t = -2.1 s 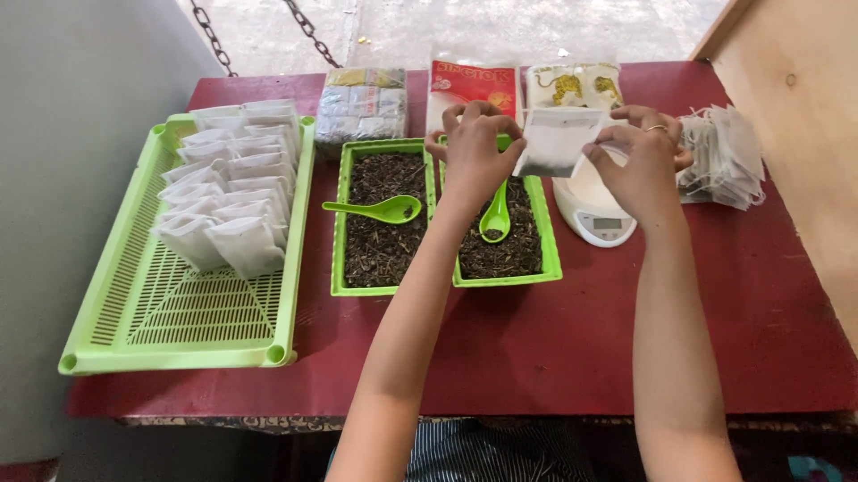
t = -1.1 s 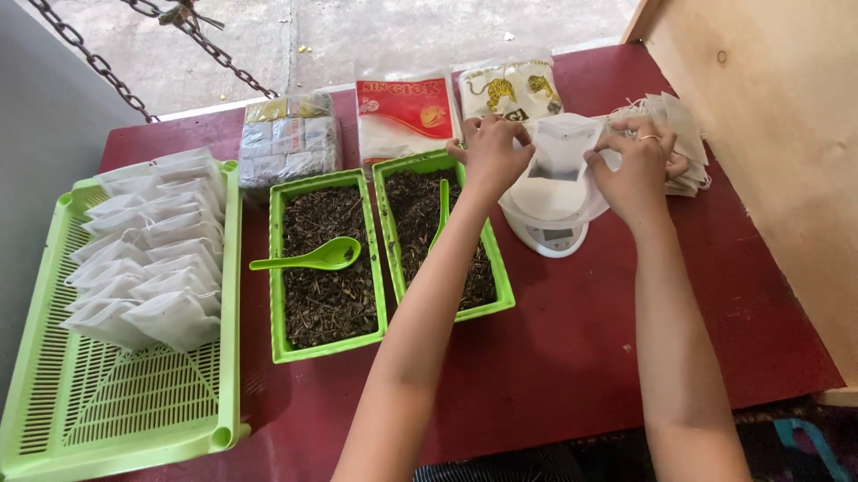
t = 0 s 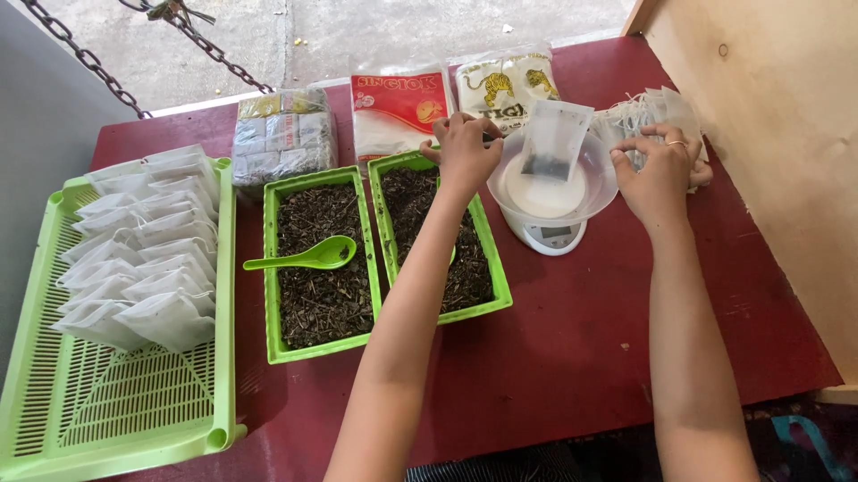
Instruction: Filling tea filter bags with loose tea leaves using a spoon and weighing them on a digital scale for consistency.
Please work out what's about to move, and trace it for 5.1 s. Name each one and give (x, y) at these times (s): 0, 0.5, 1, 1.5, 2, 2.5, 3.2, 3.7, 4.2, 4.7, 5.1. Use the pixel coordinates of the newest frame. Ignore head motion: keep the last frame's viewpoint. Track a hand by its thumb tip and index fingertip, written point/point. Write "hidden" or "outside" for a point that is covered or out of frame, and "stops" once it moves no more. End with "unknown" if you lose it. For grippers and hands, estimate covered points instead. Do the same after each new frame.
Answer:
filled white tea filter bag: (554, 141) (554, 141) (555, 141) (557, 144) (527, 132) (361, 161) (103, 266) (40, 326) (119, 324) (135, 327) (116, 337)
left hand: (499, 143)/(497, 139) (510, 142)/(507, 137) (531, 128)/(522, 121) (537, 125)/(535, 122) (494, 119)/(492, 118) (319, 155)/(320, 155) (38, 278)/(37, 280) outside (77, 336)/(74, 337) (74, 327)/(55, 312) (155, 244)/(151, 228)
right hand: (616, 158)/(618, 153) (609, 156)/(611, 153) (594, 136)/(597, 132) (587, 136)/(593, 131) (566, 121)/(568, 124) (395, 134)/(395, 136) (140, 231)/(136, 229) (77, 308)/(75, 304) (140, 314)/(142, 309) (153, 301)/(146, 296) (224, 220)/(221, 221)

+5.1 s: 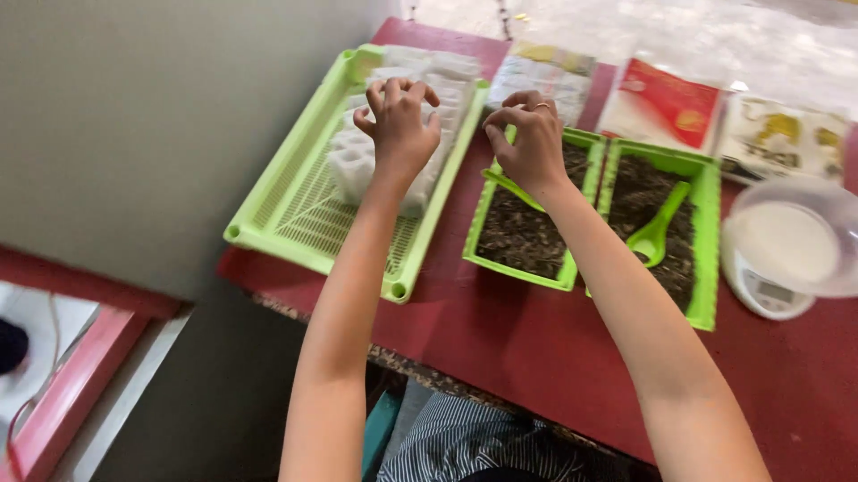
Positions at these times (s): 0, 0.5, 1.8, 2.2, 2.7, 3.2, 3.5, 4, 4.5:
left hand: (428, 121)/(434, 106) (640, 149)/(638, 147) outside outside outside outside outside outside outside
right hand: (489, 128)/(486, 127) (700, 170)/(694, 168) outside outside outside outside outside outside outside

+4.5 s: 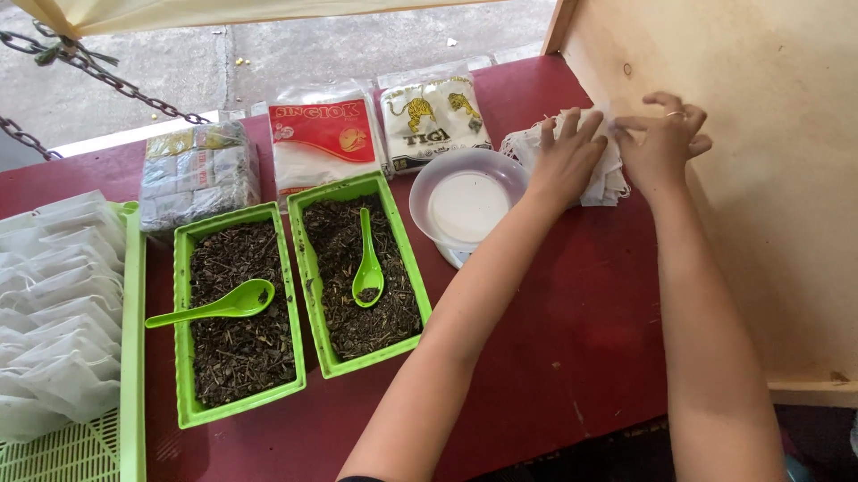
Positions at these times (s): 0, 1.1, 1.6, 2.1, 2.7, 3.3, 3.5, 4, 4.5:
white drawstring tea filter bag: (606, 130) (515, 104) (388, 165) (289, 206) (277, 218) (292, 252) (297, 267) (290, 275) (287, 280)
left hand: (581, 156)/(593, 148) (515, 131)/(515, 106) (370, 151)/(373, 147) (252, 204)/(256, 198) (247, 210)/(239, 197) (255, 245)/(258, 239) (263, 258)/(267, 256) (259, 258)/(259, 258) (260, 260)/(255, 262)
right hand: (611, 126)/(614, 126) (561, 112)/(554, 113) (390, 181)/(372, 186) (314, 194)/(335, 197) (291, 203)/(300, 193) (310, 233)/(314, 218) (320, 245)/(320, 233) (314, 258)/(310, 241) (296, 256)/(297, 250)

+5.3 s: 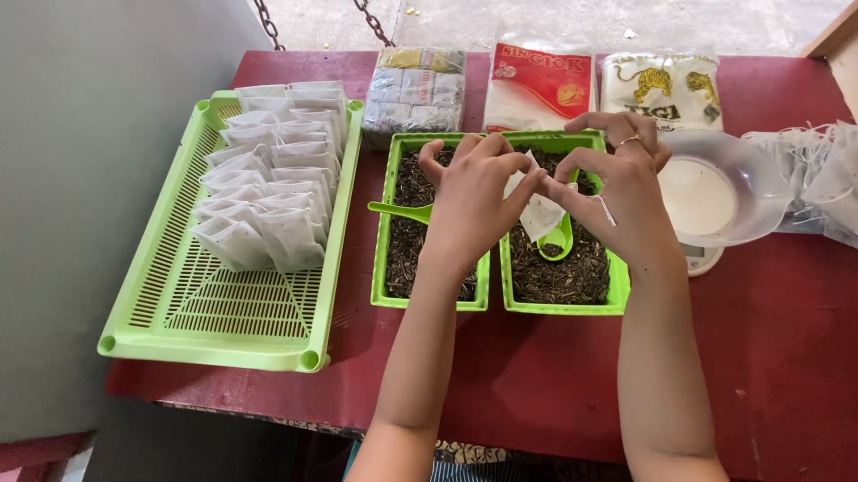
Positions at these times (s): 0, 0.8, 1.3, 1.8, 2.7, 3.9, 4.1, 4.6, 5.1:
white drawstring tea filter bag: (538, 204) (545, 181) (552, 171) (539, 184) (543, 202) (556, 157) (560, 161) (560, 156) (538, 173)
left hand: (540, 173)/(526, 177) (519, 173)/(512, 181) (549, 196)/(548, 188) (522, 170)/(516, 182) (527, 195)/(521, 187) (532, 172)/(526, 169) (532, 174)/(527, 171) (532, 170)/(524, 154) (573, 210)/(546, 135)
right hand: (539, 180)/(563, 188) (571, 171)/(579, 173) (555, 182)/(560, 179) (566, 167)/(557, 155) (558, 184)/(560, 176) (559, 179)/(574, 165) (564, 174)/(576, 166) (571, 172)/(580, 166) (558, 184)/(558, 174)

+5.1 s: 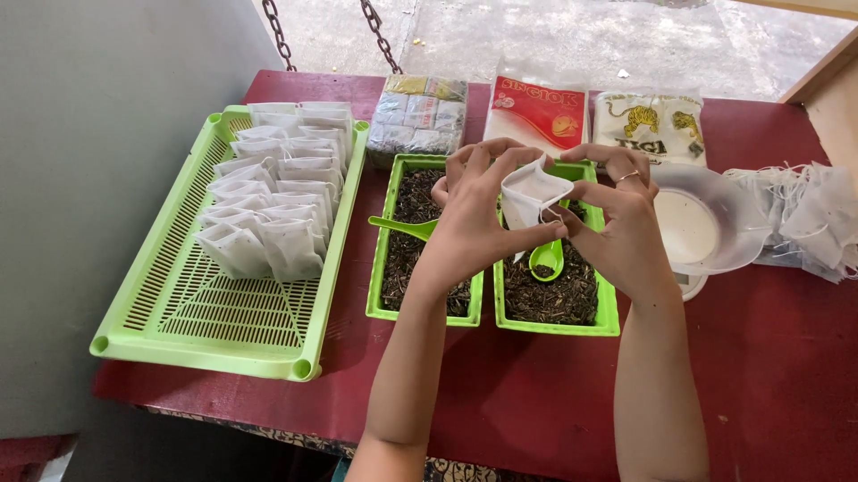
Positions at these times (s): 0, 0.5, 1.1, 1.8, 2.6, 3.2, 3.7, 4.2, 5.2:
white drawstring tea filter bag: (531, 195) (521, 191) (515, 196) (509, 184) (508, 186) (507, 191) (500, 188) (509, 194) (500, 191)
green plastic spoon: (550, 250) (550, 250) (550, 250) (550, 250) (554, 250) (559, 218) (556, 197) (555, 225) (553, 233)
left hand: (563, 231)/(540, 161) (527, 215)/(519, 173) (524, 219)/(516, 186) (493, 207)/(494, 173) (493, 206)/(494, 172) (495, 216)/(493, 179) (490, 206)/(487, 175) (492, 213)/(494, 182) (487, 207)/(479, 186)
right hand: (550, 206)/(550, 197) (545, 202)/(551, 171) (537, 199)/(537, 193) (587, 199)/(589, 179) (566, 205)/(571, 194) (571, 204)/(578, 201) (570, 192)/(576, 180) (572, 218)/(572, 218) (566, 219)/(562, 214)

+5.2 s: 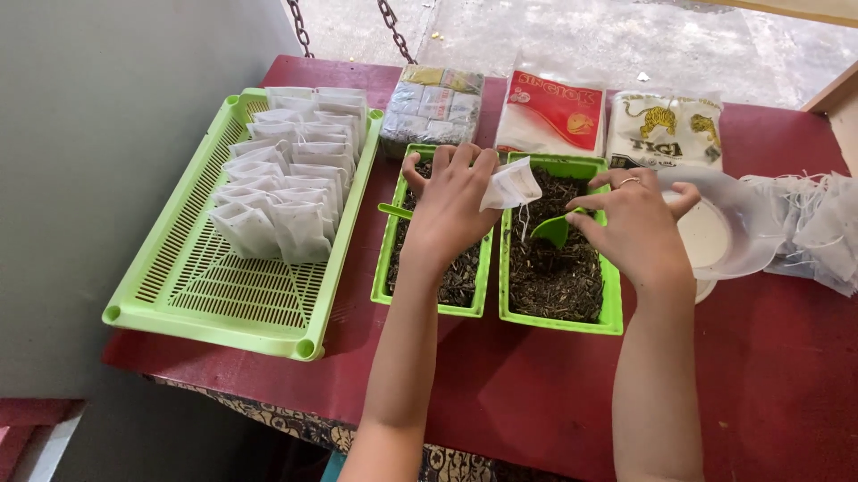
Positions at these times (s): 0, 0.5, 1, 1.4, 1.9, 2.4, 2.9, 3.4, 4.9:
white drawstring tea filter bag: (511, 185) (515, 186) (512, 183) (511, 186) (526, 191) (524, 186) (525, 191) (512, 208) (512, 166)
green plastic spoon: (562, 225) (577, 186) (576, 214) (573, 202) (563, 204) (580, 214) (599, 194) (618, 191) (580, 212)
left hand: (497, 200)/(490, 179) (496, 202)/(499, 173) (498, 200)/(500, 170) (490, 204)/(495, 175) (501, 214)/(507, 180) (503, 203)/(508, 178) (506, 211)/(511, 180) (510, 226)/(494, 206) (521, 190)/(495, 159)
right hand: (576, 217)/(572, 212) (587, 190)/(591, 186) (588, 213)/(587, 215) (588, 201)/(584, 202) (575, 205)/(569, 204) (595, 196)/(596, 198) (632, 182)/(630, 180) (681, 165)/(678, 170) (616, 187)/(630, 190)

